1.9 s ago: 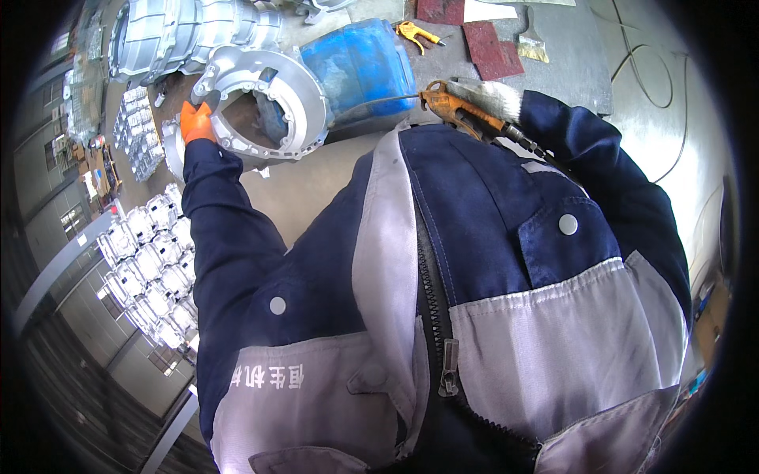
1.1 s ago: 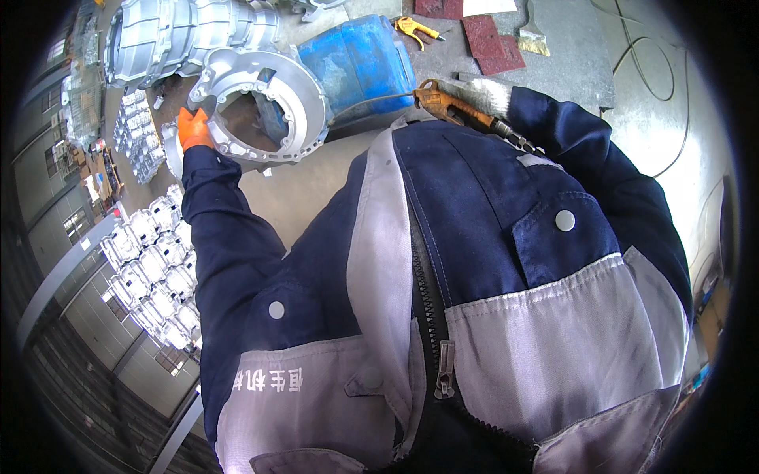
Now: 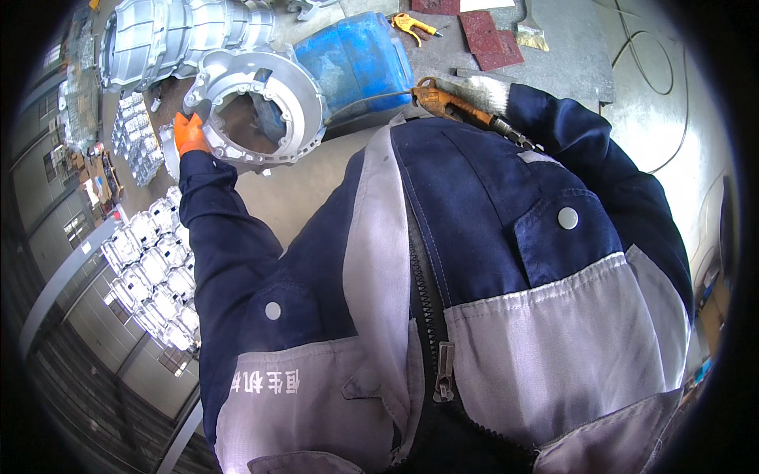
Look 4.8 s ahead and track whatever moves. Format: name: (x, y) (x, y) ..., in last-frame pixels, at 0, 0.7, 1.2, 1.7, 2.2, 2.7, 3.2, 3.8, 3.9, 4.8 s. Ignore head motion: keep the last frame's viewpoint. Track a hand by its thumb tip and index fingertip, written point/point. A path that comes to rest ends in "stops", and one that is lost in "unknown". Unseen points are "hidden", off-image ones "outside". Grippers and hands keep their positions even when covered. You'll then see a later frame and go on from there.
orange long-nozzle air gun: (449, 103) (450, 104) (447, 104) (446, 103) (440, 105) (435, 107) (436, 94) stops
right hand: (436, 82)/(430, 101) (437, 81)/(431, 98) (435, 83)/(429, 99) (433, 83)/(428, 98) (433, 80)/(425, 95) (429, 81)/(421, 95) (429, 69)/(419, 88) (423, 64)/(413, 86) stops

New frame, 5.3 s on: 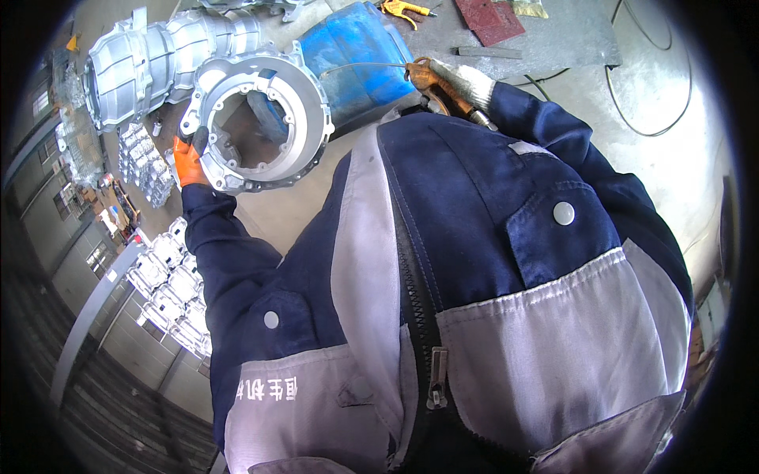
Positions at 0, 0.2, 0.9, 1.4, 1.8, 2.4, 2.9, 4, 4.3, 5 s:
orange long-nozzle air gun: (436, 87) (435, 82) (414, 64) (412, 60) (412, 60) (408, 45) (406, 56) (402, 58) (399, 57) (425, 78)
right hand: (432, 59)/(419, 78) (430, 55)/(419, 72) (410, 40)/(404, 60) (407, 38)/(401, 58) (404, 38)/(400, 60) (401, 21)/(392, 45) (397, 29)/(396, 52) (397, 31)/(385, 54) (391, 29)/(382, 52) (411, 47)/(409, 76)

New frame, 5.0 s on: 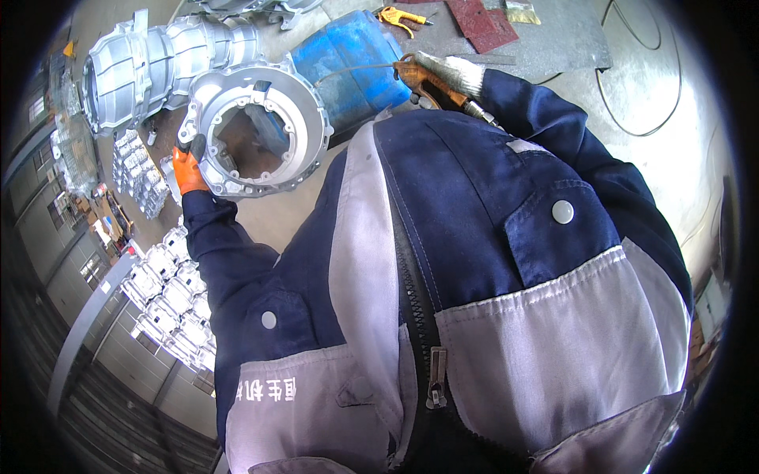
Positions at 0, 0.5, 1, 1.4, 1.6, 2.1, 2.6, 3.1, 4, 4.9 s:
silver cast metal housing: (257, 129) (256, 130) (256, 130) (256, 132) (257, 132) (263, 122) (280, 114) (237, 137) (178, 182) (180, 187)
orange long-nozzle air gun: (427, 83) (423, 82) (458, 89) (454, 96) (449, 98) (373, 39) (503, 66) (366, 14) (299, 109) (440, 82)
left hand: (199, 141)/(192, 129) (199, 141)/(193, 130) (202, 140)/(194, 132) (202, 139)/(195, 132) (203, 138)/(196, 131) (201, 142)/(199, 141) (244, 135)/(245, 138) (231, 158)/(221, 145) (183, 176)/(182, 182) (280, 157)/(269, 158)
right hand: (413, 52)/(410, 81) (410, 51)/(406, 77) (447, 62)/(439, 86) (443, 69)/(439, 93) (443, 66)/(440, 90) (366, 2)/(354, 28) (493, 1)/(459, 22) outside/(347, 10) (285, 85)/(294, 95) (443, 58)/(412, 66)

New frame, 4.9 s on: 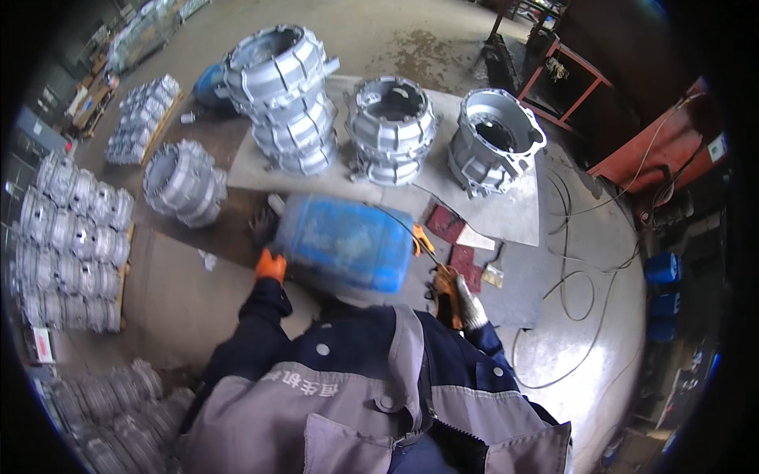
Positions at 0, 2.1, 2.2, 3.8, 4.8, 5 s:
orange long-nozzle air gun: (447, 290) (479, 290) (475, 289) (392, 245) (431, 284) (466, 300)
silver cast metal housing: (391, 117) (354, 236) (353, 236) (339, 239) (354, 252) (354, 252)
left hand: (280, 255)/(269, 247) (347, 274)/(345, 264) (348, 274)/(345, 263) (353, 274)/(350, 266) (300, 319)/(289, 312) (311, 322)/(301, 314)
right hand: (461, 278)/(436, 273) (491, 280)/(466, 275) (488, 277)/(463, 273) (393, 236)/(396, 264) (445, 284)/(448, 298) (474, 298)/(473, 308)

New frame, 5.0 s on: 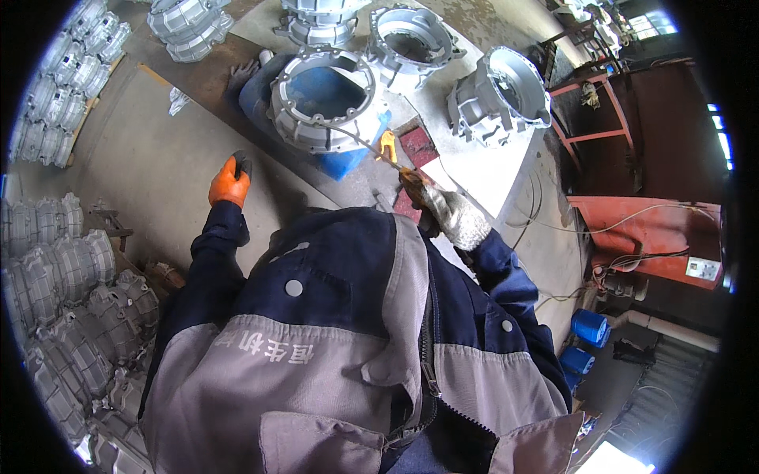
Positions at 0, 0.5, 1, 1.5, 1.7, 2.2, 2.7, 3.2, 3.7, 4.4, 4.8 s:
orange long-nozzle air gun: (417, 191) (436, 201) (435, 186) (426, 127) (449, 160) (432, 235) (409, 232) (403, 226) (398, 225) (408, 239) (425, 241)
silver cast metal housing: (325, 100) (334, 101) (337, 93) (339, 92) (339, 97) (343, 104) (333, 105) (338, 108) (336, 105) (314, 99) (343, 108)
left hand: (245, 166)/(239, 156) (278, 128)/(272, 115) (307, 85)/(299, 75) (349, 127)/(347, 103) (339, 129)/(347, 109) (315, 127)/(329, 109) (291, 128)/(299, 108) (303, 129)/(306, 115) (334, 93)/(319, 89) (310, 103)/(308, 92) (298, 125)/(305, 112)
right hand: (428, 188)/(420, 208) (447, 202)/(440, 221) (446, 184)/(441, 201) (434, 114)/(410, 139) (461, 152)/(430, 168) (446, 230)/(423, 234) (424, 218)/(404, 217) (418, 211)/(399, 211) (414, 210)/(394, 211) (423, 228)/(401, 227) (444, 231)/(419, 233)

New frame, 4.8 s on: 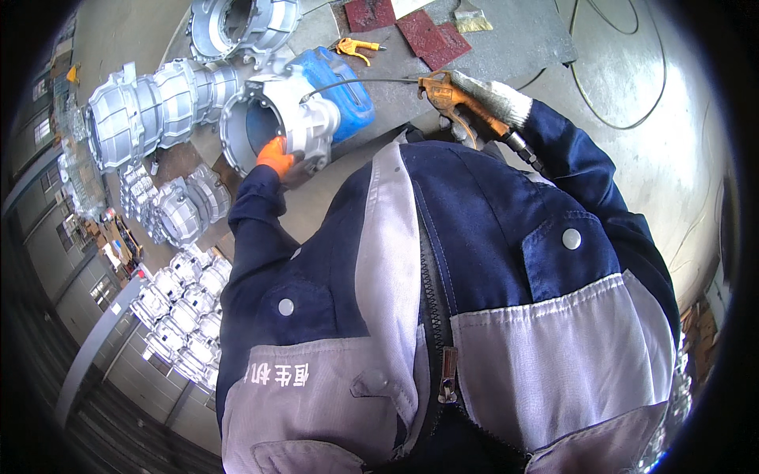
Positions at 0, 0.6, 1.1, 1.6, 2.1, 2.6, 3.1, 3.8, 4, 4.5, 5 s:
orange long-nozzle air gun: (458, 103) (455, 119) (456, 120) (455, 119) (429, 102) (277, 142) (451, 103) (437, 101) stops
left hand: (294, 156)/(285, 143) (296, 140)/(289, 131) (297, 123)/(291, 123) (297, 125)/(281, 112) (299, 156)/(287, 140) (301, 153)/(295, 146) stops
right hand: (455, 74)/(446, 100) (449, 91)/(439, 109) (452, 96)/(442, 116) (456, 92)/(444, 111) (428, 85)/(417, 99) (278, 148)/(303, 138) (445, 77)/(432, 99) (434, 75)/(421, 93) (435, 75)/(420, 92) (442, 78)/(424, 96) (438, 73)/(423, 91)

